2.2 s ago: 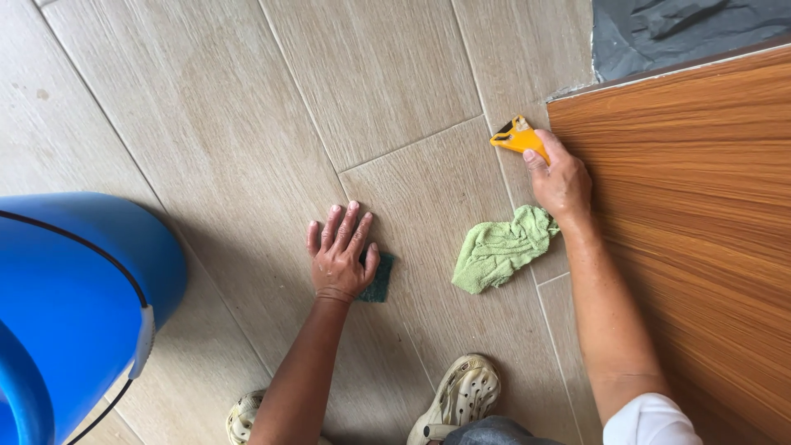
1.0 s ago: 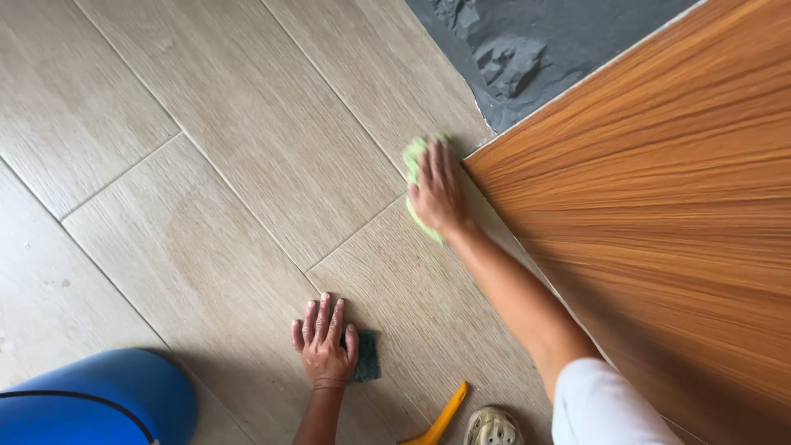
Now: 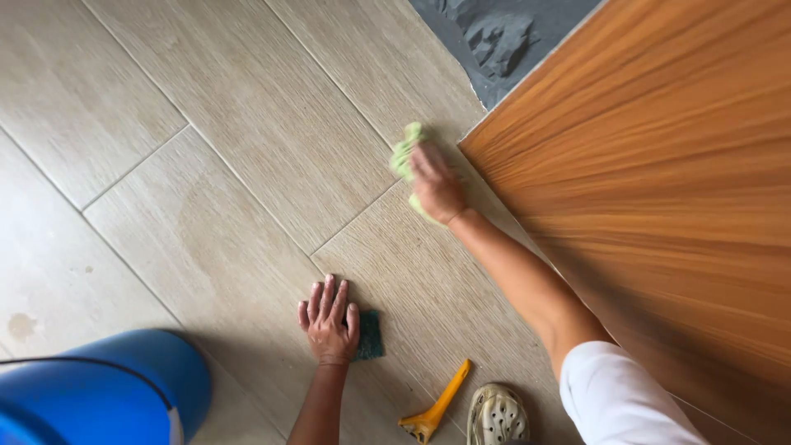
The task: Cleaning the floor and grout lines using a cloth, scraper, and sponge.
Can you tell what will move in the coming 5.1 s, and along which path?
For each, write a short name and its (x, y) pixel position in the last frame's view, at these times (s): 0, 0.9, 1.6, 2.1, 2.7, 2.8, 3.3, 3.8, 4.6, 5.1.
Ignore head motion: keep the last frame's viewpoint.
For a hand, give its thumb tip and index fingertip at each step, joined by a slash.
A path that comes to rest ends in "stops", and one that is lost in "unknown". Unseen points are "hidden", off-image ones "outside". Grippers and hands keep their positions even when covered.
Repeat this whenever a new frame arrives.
yellow scraper: (436, 409) (431, 375) (446, 194) (444, 189) (443, 185) (442, 184) (459, 176) (457, 173) (454, 180) (446, 176)
light green cloth: (409, 161) (345, 334) (329, 341) (326, 339) (328, 339) (330, 341) (323, 342) stops
dark green scouring sponge: (368, 335) (333, 393) (324, 400) stops
left hand: (353, 305)/(342, 281) (344, 320)/(343, 302) (283, 323)/(272, 306) stops
right hand: (416, 179)/(408, 160) (435, 372)/(427, 363) (443, 207)/(452, 180) (443, 201)/(450, 177) (443, 198)/(450, 173) (444, 194)/(450, 171) (456, 195)/(450, 180) (455, 192)/(447, 179) (453, 198)/(444, 185) (446, 195)/(437, 183)

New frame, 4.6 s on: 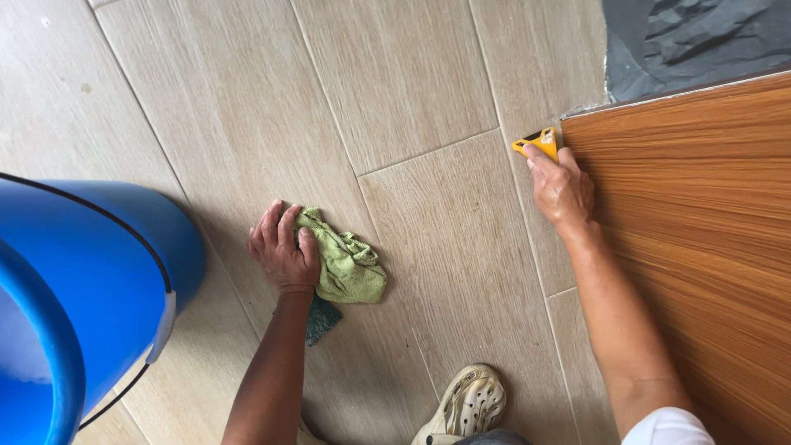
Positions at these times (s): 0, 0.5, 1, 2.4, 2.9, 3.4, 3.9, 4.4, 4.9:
yellow scraper: (540, 146) (534, 138) (536, 136) (534, 134) (532, 140) (537, 138) (533, 128) (544, 138) (539, 135)
right hand: (531, 164)/(528, 147) (526, 159)/(521, 142) (527, 160)/(520, 144) (525, 159)/(520, 143) (521, 155)/(516, 138) (526, 161)/(521, 145) (525, 150)/(520, 133) (532, 154)/(527, 138) (530, 158)/(522, 142)

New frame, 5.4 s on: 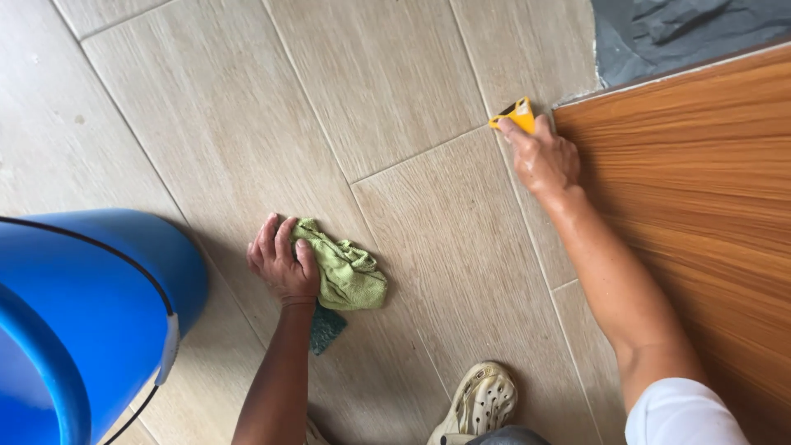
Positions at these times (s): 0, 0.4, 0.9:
yellow scraper: (517, 119) (549, 156) (543, 145)
right hand: (512, 144)/(504, 129) (545, 177)/(541, 154) (537, 168)/(527, 152)

